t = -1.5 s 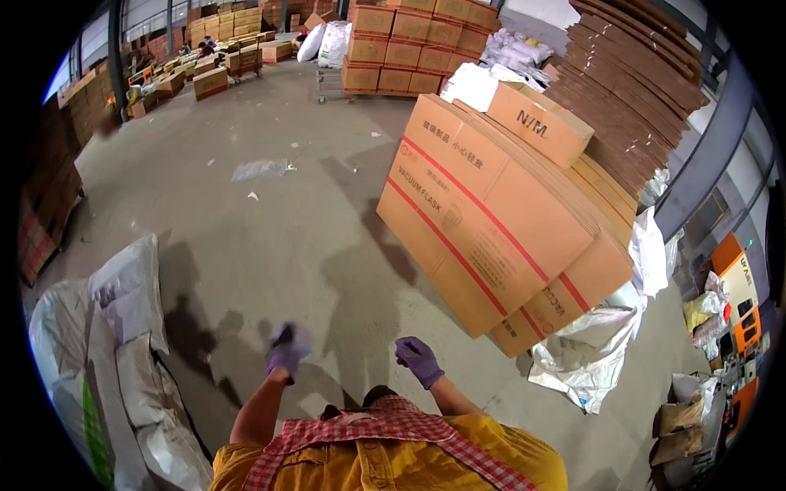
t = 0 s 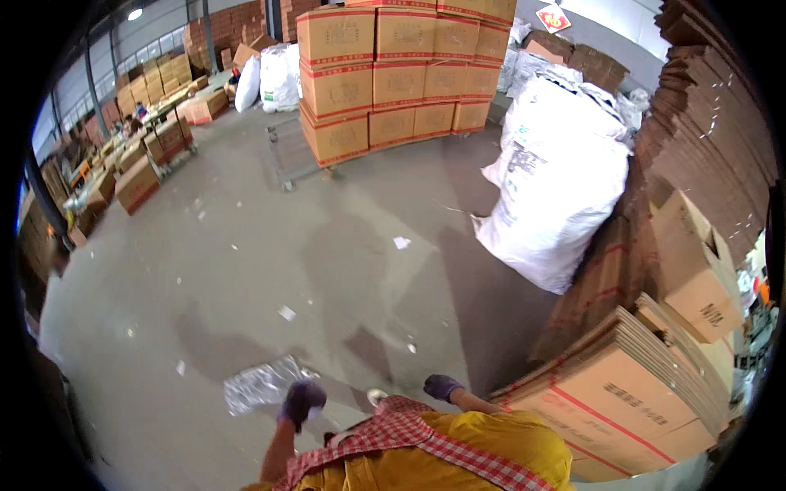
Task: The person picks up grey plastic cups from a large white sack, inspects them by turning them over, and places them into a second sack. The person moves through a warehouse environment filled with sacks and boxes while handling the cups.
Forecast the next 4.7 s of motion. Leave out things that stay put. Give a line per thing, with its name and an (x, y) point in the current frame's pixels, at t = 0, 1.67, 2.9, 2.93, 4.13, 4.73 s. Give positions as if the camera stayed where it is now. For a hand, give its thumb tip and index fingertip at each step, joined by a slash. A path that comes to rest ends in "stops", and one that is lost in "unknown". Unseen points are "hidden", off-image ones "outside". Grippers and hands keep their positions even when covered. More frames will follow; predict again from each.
grey-lilac plastic cup: (309, 399) hidden (240, 123) (244, 121) (239, 129) (262, 118)
left hand: (313, 402)/(313, 390) (196, 214)/(195, 218) (242, 125)/(242, 127) (244, 123)/(244, 125) (239, 131)/(239, 132) (264, 118)/(265, 120)
right hand: (421, 390)/(424, 388) (261, 181)/(264, 182) (241, 154)/(239, 156) (239, 156)/(238, 158) (286, 99)/(291, 98) (307, 98)/(310, 102)

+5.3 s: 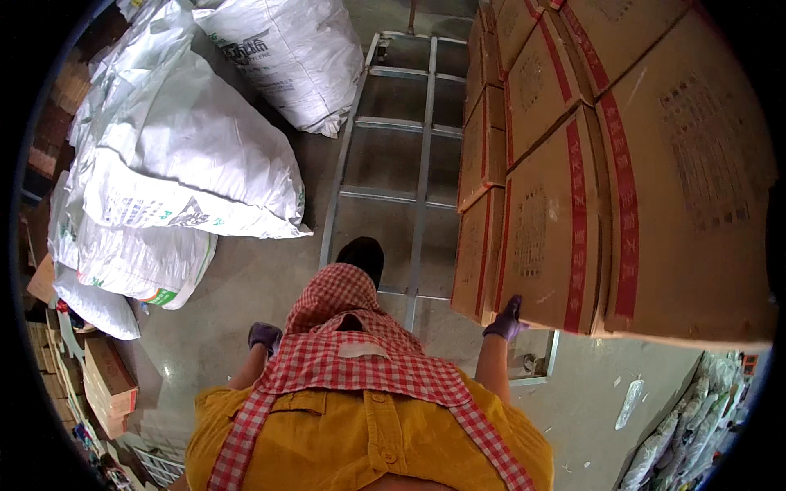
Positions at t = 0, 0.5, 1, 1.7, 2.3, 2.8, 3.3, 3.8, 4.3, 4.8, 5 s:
grey-lilac plastic cup: (264, 334) (328, 168) (347, 136) (403, 25) (405, 6) outside outside outside outside outside outside
left hand: (275, 330)/(273, 332) (337, 178)/(335, 182) (342, 129)/(353, 132) (410, 34)/(415, 33) (408, 13)/(410, 13) outside outside outside outside outside outside
right hand: (518, 296)/(529, 309) (512, 309)/(520, 325) (466, 212)/(472, 213) (413, 26)/(419, 27) (414, 8)/(418, 10) outside outside outside outside outside outside

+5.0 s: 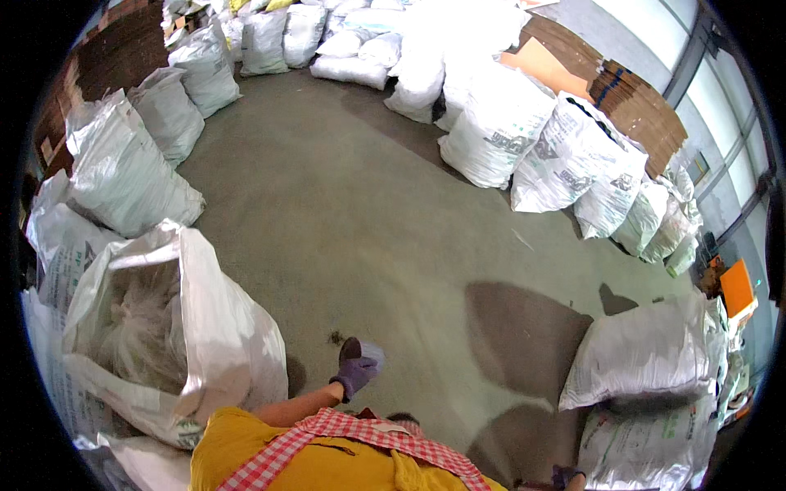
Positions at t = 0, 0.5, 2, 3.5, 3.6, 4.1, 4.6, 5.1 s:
grey-lilac plastic cup: (362, 356) (355, 238) (280, 70) (263, 37) (262, 34) (252, 28) (258, 13) (263, 9)
left hand: (374, 369)/(374, 365) (362, 249)/(365, 245) (281, 69)/(280, 69) (264, 36)/(263, 37) (264, 34)/(263, 35) (255, 28)/(252, 29) (262, 15)/(261, 14) (270, 10)/(266, 10)
right hand: (533, 435)/(538, 437) (460, 299)/(463, 301) (302, 63)/(300, 65) (285, 27)/(285, 28) (285, 21)/(285, 21) (276, 19)/(278, 20) (282, 13)/(284, 10) (274, 15)/(275, 11)

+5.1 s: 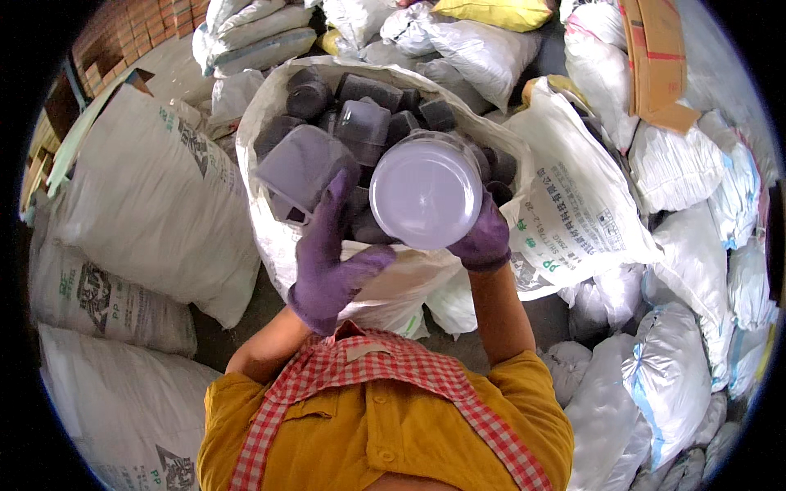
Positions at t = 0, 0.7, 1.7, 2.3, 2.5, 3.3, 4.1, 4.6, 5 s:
grey-lilac plastic cup: (307, 169) (299, 160) (396, 153) (386, 159) (406, 157) (449, 148) (480, 140) (498, 152) (466, 160)
grey plastic cup: (426, 191) (404, 196) (423, 193) (423, 173) (438, 171) (475, 164) (504, 163) (524, 168) (491, 171)
grey plastic cup: hidden hidden hidden (622, 211) (612, 199) (628, 197) (637, 167) (570, 168) (563, 166)
left hand: (387, 249)/(351, 178) (400, 241)/(344, 167) (375, 212)/(384, 180) (418, 207)/(399, 192) (435, 209)/(415, 193) (470, 194)/(457, 178) (496, 192)/(477, 169) (514, 193)/(504, 173) (484, 202)/(480, 181)
right hand: (433, 214)/(454, 180) (425, 212)/(430, 191) (427, 217)/(430, 186) (635, 205)/(640, 205) (613, 199)/(619, 194) (638, 204)/(645, 199) (636, 186)/(654, 173) (601, 179)/(592, 153) (599, 179)/(587, 147)

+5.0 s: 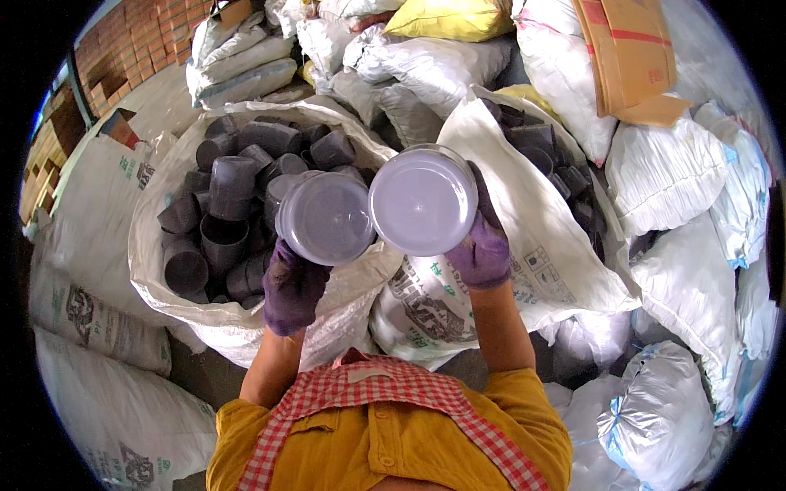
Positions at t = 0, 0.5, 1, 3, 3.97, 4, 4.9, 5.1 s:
grey-lilac plastic cup: (290, 211) (335, 193) (448, 412) hidden hidden hidden hidden hidden
grey plastic cup: (328, 218) (357, 221) (445, 439) hidden hidden hidden hidden hidden
grey plastic cup: (422, 200) (456, 222) outside hidden hidden hidden hidden hidden
left hand: (318, 256)/(311, 233) (325, 250)/(332, 228) (418, 419)/(437, 411) unknown
right hand: (475, 213)/(467, 165) (503, 248)/(505, 198) outside unknown

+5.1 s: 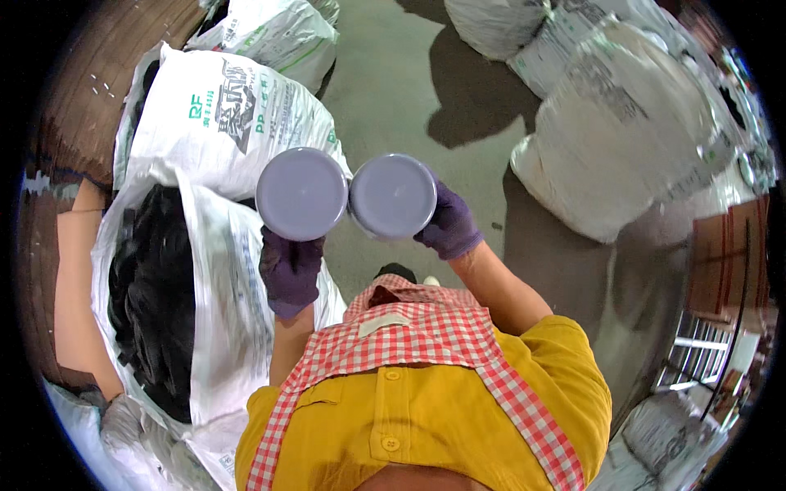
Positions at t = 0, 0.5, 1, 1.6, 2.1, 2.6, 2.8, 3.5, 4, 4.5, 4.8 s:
grey-lilac plastic cup: hidden (341, 5) outside outside outside outside outside outside outside outside outside
grey plastic cup: (302, 194) (341, 23) outside outside outside outside outside outside outside outside outside
grey plastic cup: (393, 196) (392, 30) outside outside outside outside outside outside outside outside outside
left hand: (301, 230)/(295, 211) (314, 33)/(323, 29) outside outside outside outside outside outside outside outside outside
right hand: (412, 212)/(408, 176) (390, 4)/(373, 14) outside outside outside outside outside outside outside outside outside

